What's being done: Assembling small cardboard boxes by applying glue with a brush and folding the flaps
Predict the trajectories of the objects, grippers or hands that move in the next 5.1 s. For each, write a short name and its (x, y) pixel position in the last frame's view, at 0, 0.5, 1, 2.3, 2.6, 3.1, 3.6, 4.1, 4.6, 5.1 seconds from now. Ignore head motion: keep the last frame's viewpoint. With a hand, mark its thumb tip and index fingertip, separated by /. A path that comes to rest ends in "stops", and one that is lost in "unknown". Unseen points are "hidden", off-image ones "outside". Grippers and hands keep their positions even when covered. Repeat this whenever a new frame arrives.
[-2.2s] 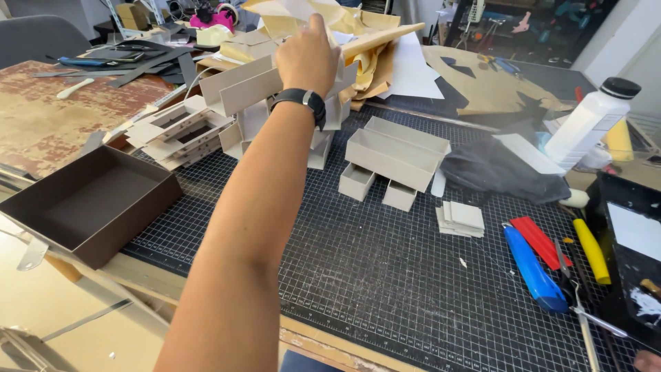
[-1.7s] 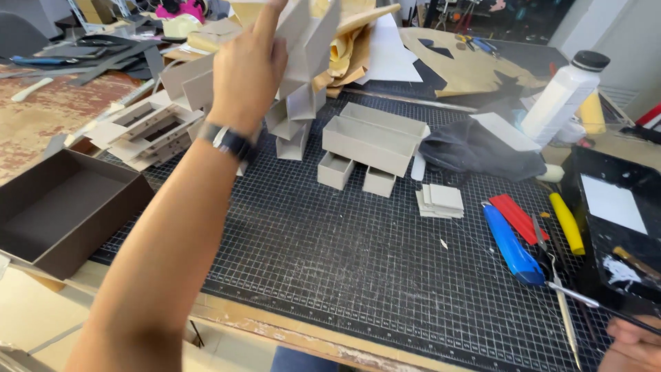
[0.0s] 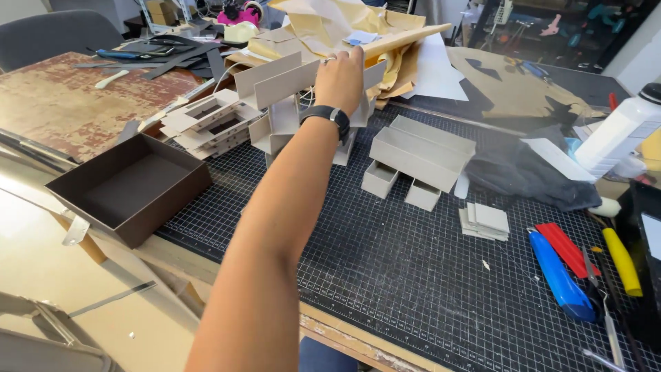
grey cardboard U-channel: hidden (343, 90) (345, 91) (354, 61) (425, 200) (466, 237) (358, 108) (280, 190) (295, 195) (295, 195)
grey cardboard U-channel: hidden (337, 122) (331, 129) (359, 111) (380, 167) (422, 280) (419, 252) (425, 253) (446, 246) (315, 124)
grey cardboard U-channel: hidden (338, 142) (333, 147) (376, 130) (444, 252) (448, 284) (448, 284) (448, 284) (437, 282) (417, 265)
left hand: (346, 76)/(354, 61) (307, 91)/(328, 74) (326, 109)/(334, 90) (353, 90)/(343, 91) (409, 222)/(416, 220) (421, 250)/(431, 247) (334, 152)/(340, 138) (286, 197)/(308, 171) (424, 256)/(450, 220) (286, 142)/(302, 130)

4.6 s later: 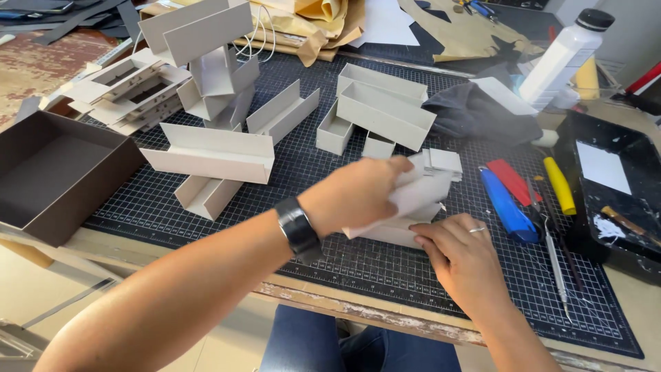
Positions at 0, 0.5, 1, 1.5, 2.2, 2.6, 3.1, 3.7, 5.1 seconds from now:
grey cardboard U-channel: (408, 194) (255, 73) (204, 117) (204, 127) (204, 141) stops
grey cardboard U-channel: (401, 229) (381, 216) (382, 215) (385, 214) (401, 216) (394, 212) (410, 225) (452, 249) (468, 252)
left hand: (387, 207)/(410, 167) (224, 98)/(242, 81) (156, 117)/(175, 115) (233, 127)/(279, 119) (371, 230)/(391, 195) (382, 231)/(402, 186) (395, 242)/(415, 196) (446, 270)/(469, 214) (452, 272)/(479, 217)
right hand: (419, 239)/(414, 229) (421, 243)/(412, 223) (429, 239)/(415, 226) (393, 229)/(393, 227) (422, 204)/(413, 208) (400, 226)/(401, 226) (427, 225)/(422, 230) (466, 274)/(468, 269) (550, 264)/(545, 273)

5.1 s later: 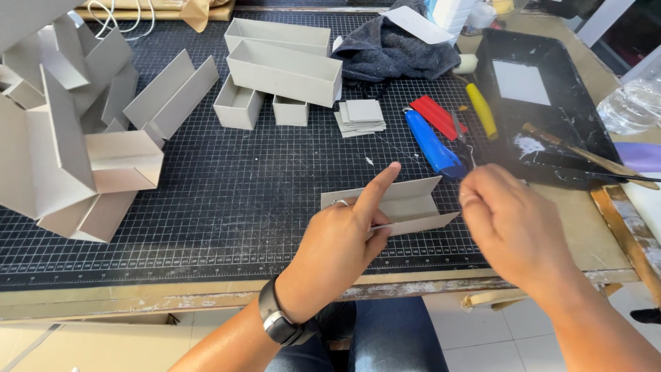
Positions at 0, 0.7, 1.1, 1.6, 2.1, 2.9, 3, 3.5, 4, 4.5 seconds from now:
grey cardboard U-channel: (390, 209) (397, 205) (400, 205) (372, 217) (378, 208) (394, 186) stops
small cardboard square: (364, 111) (364, 111) (364, 111) (365, 111) (366, 111) (404, 216) (402, 228) (393, 239) (404, 235) (409, 194)
left hand: (382, 232)/(393, 169) (397, 226)/(394, 229) (386, 233)/(385, 232) (391, 108)/(385, 107) (352, 118)/(373, 84) (401, 215)/(402, 215) (401, 223)/(402, 226) (396, 242)/(392, 242) (403, 231)/(404, 228) (396, 197)/(395, 196)
right hand: (473, 200)/(471, 209) (445, 232)/(439, 211) (445, 212)/(433, 191) (472, 227)/(471, 202) (378, 271)/(380, 241) (545, 231)/(560, 220) (536, 234)/(546, 223) (512, 241)/(511, 230) (599, 221)/(637, 225) outside

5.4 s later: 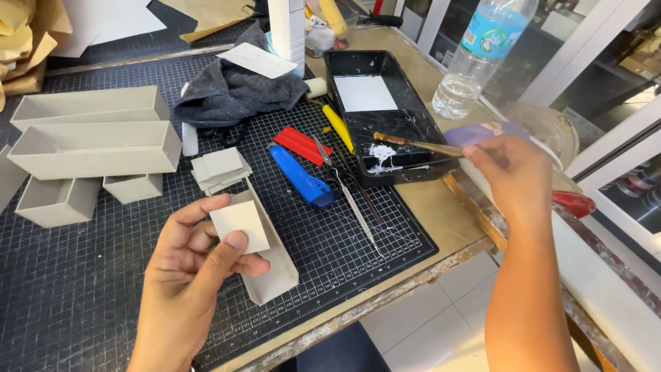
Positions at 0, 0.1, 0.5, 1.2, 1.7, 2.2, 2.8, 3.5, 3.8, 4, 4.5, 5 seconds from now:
small cardboard square: (240, 227) (241, 232) (250, 237) (264, 247) (264, 249) (265, 247) (264, 248) (265, 246) (275, 247) stops
black-handled glue brush: (454, 158) (453, 154) (451, 146) (419, 145) (366, 285) (367, 279) (375, 279) (386, 212) (417, 140) (423, 135) (413, 174) (367, 294)
left hand: (236, 240)/(227, 203) (238, 243)/(228, 207) (247, 247)/(236, 208) (259, 251)/(261, 252) (258, 258)/(260, 251) (259, 258)/(263, 245) (259, 258)/(263, 248) (258, 259)/(260, 250) (265, 259)/(267, 251) stops
right hand: (469, 149)/(476, 154) (469, 140)/(476, 142) (470, 126)/(479, 134) (415, 136)/(411, 141) (402, 290)/(384, 276) (392, 279)/(378, 272) (387, 269)/(373, 267) (420, 207)/(401, 214) (414, 127)/(410, 140) (420, 123)/(414, 138) (443, 161)/(423, 173) (398, 299)/(382, 285)

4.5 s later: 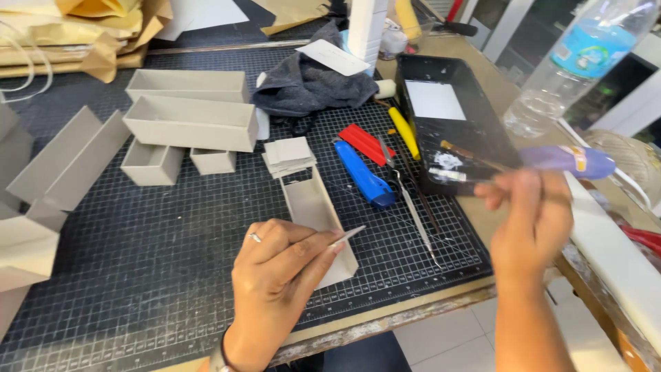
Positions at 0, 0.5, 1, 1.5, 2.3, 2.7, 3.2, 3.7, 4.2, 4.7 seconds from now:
small cardboard square: (347, 236) (344, 237) (344, 238) (346, 238) (344, 238) (345, 238) (342, 235) (319, 226) (328, 242) (330, 247)
black-handled glue brush: (491, 186) (436, 297) (440, 289) (446, 284) (432, 303) (444, 281) (492, 164) (508, 197) (455, 264) (452, 254)
left hand: (336, 246)/(339, 239) (335, 248)/(338, 239) (336, 248)/(339, 240) (336, 249)/(339, 240) (334, 250)/(338, 239) (338, 249)/(339, 240) (336, 246)/(336, 242) (315, 228)/(311, 239) (315, 232)/(324, 248) (320, 236)/(331, 250)
right hand: (522, 178)/(496, 187) (468, 308)/(446, 292) (460, 297)/(445, 285) (465, 288)/(450, 279) (454, 312)/(437, 296) (461, 280)/(444, 270) (497, 153)/(486, 161) (526, 187)/(502, 189) (486, 256)/(458, 264) (478, 250)/(449, 258)

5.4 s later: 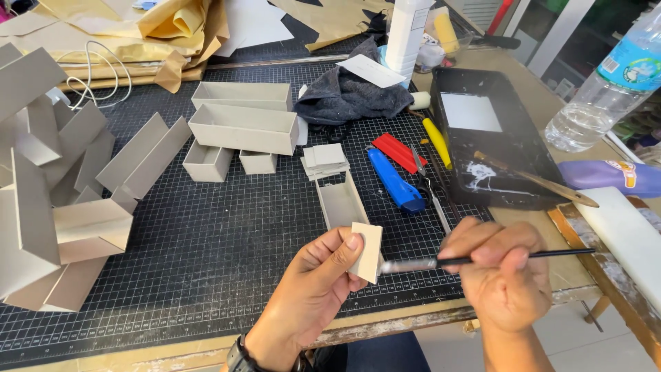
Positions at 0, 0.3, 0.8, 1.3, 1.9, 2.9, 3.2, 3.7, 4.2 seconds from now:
small cardboard square: (366, 251) (368, 255) (371, 261) (363, 240) (350, 219) (360, 235) (361, 236) stops
black-handled glue brush: (483, 259) (486, 245) (519, 206) (537, 169) (463, 300) (489, 290) (490, 288) (498, 286) (498, 276)
left hand: (356, 238)/(366, 253) (358, 241)/(369, 255) (361, 247)/(367, 262) (354, 237)/(352, 242) (343, 225)/(332, 241) (351, 238)/(347, 244) (352, 239)/(348, 247) (353, 241)/(349, 248) (355, 244)/(351, 249)
right hand: (513, 250)/(478, 259) (513, 237)/(481, 242) (548, 205)/(511, 216) (531, 160)/(520, 167) (488, 318)/(465, 296) (510, 304)/(480, 283) (512, 302)/(485, 283) (519, 301)/(492, 282) (520, 290)/(491, 276)

